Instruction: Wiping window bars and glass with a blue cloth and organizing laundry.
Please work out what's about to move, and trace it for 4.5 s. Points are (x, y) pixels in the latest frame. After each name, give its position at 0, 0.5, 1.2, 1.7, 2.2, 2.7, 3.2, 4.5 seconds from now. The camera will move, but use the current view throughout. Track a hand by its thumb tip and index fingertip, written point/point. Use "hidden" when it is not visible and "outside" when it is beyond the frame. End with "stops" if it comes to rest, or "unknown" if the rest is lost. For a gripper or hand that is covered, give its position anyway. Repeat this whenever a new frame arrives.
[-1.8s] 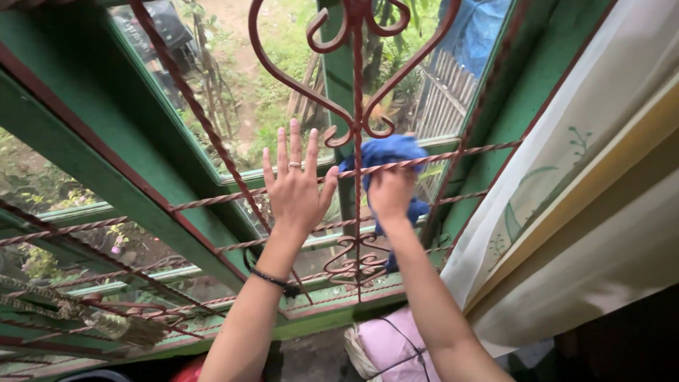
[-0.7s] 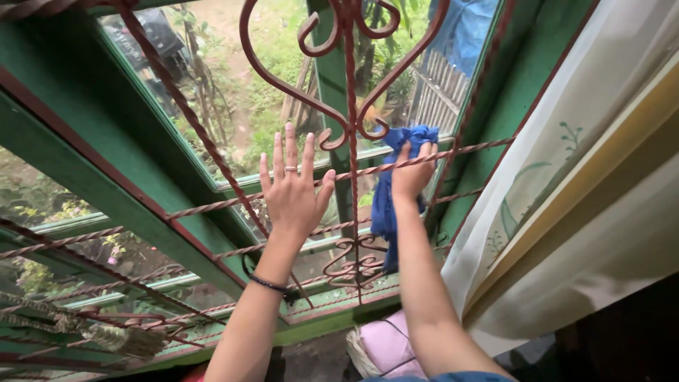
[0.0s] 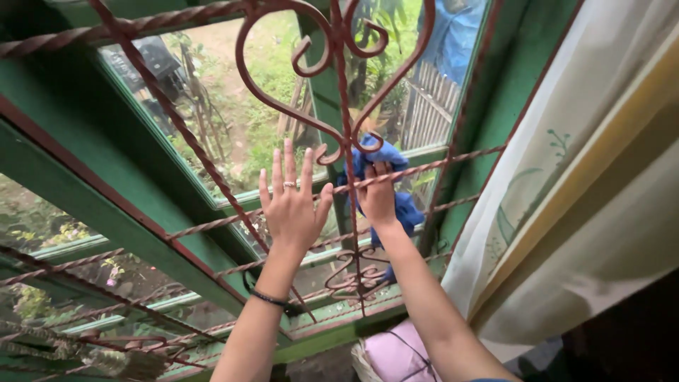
blue cloth: (380, 175) (381, 170) (383, 191) (388, 218) (351, 277) (336, 284) (333, 263) (281, 309)
left hand: (329, 184)/(308, 150) (326, 184)/(311, 149) (334, 182)/(310, 160) (347, 248)/(330, 222) (324, 257)/(330, 261) (257, 259)/(275, 263) (138, 255)/(170, 261) (231, 281)/(242, 271)
right hand: (359, 177)/(368, 161) (354, 179)/(356, 168) (368, 196)/(369, 181) (404, 237)/(398, 234) (386, 252)/(370, 248) (412, 241)/(406, 243) (505, 189)/(491, 184) (340, 289)/(325, 282)

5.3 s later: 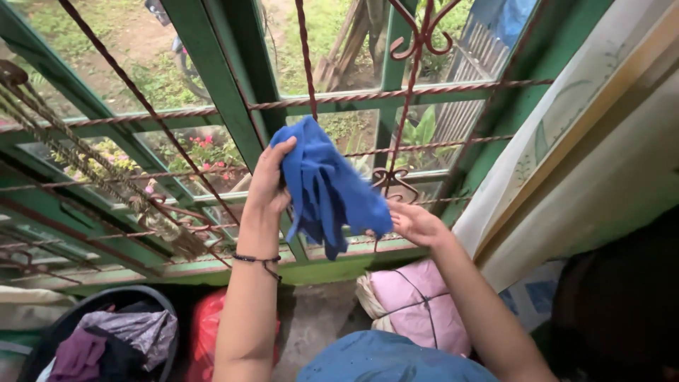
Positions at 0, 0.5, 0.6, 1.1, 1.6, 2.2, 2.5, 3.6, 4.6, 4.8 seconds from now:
blue cloth: (327, 187) (341, 181) (337, 178) (355, 167) (358, 190) (388, 243) (385, 236) (398, 205) (359, 187) (351, 167)
left hand: (290, 139)/(300, 135) (238, 140)/(246, 144) (227, 137)/(232, 138) (218, 134)/(208, 132) (226, 176)/(234, 165) (398, 196)/(403, 187) (384, 192)/(389, 184) (336, 154)/(342, 145) (341, 154)/(339, 127) (342, 179)/(325, 152)
right hand: (403, 191)/(390, 195) (473, 112)/(477, 90) (480, 101)/(484, 81) (482, 95)/(476, 87) (493, 128)/(488, 122) (400, 167)/(401, 154) (398, 193)/(394, 163) (415, 159)/(413, 151) (391, 116)/(369, 124) (400, 100)/(373, 103)

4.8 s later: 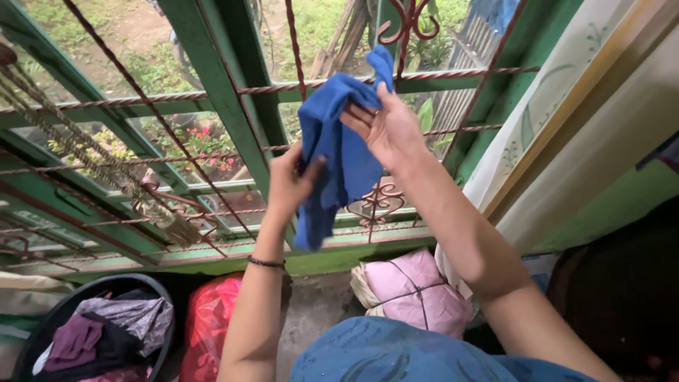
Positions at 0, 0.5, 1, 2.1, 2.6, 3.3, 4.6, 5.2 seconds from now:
blue cloth: (335, 149) (323, 144) (344, 185) (365, 189) (343, 169) (345, 199) (356, 191) (367, 189)
left hand: (327, 160)/(311, 133) (280, 166)/(292, 151) (358, 201)/(373, 202) (319, 235)/(359, 199) (316, 166)/(311, 137) (314, 168)/(322, 173) (331, 136)/(350, 137) (357, 137)/(345, 122)
right hand: (384, 82)/(358, 84) (385, 73)/(363, 75) (332, 105)/(321, 86) (436, 87)/(430, 81) (396, 195)/(392, 182) (372, 184)/(369, 159) (391, 155)/(378, 153) (373, 158)/(369, 141)

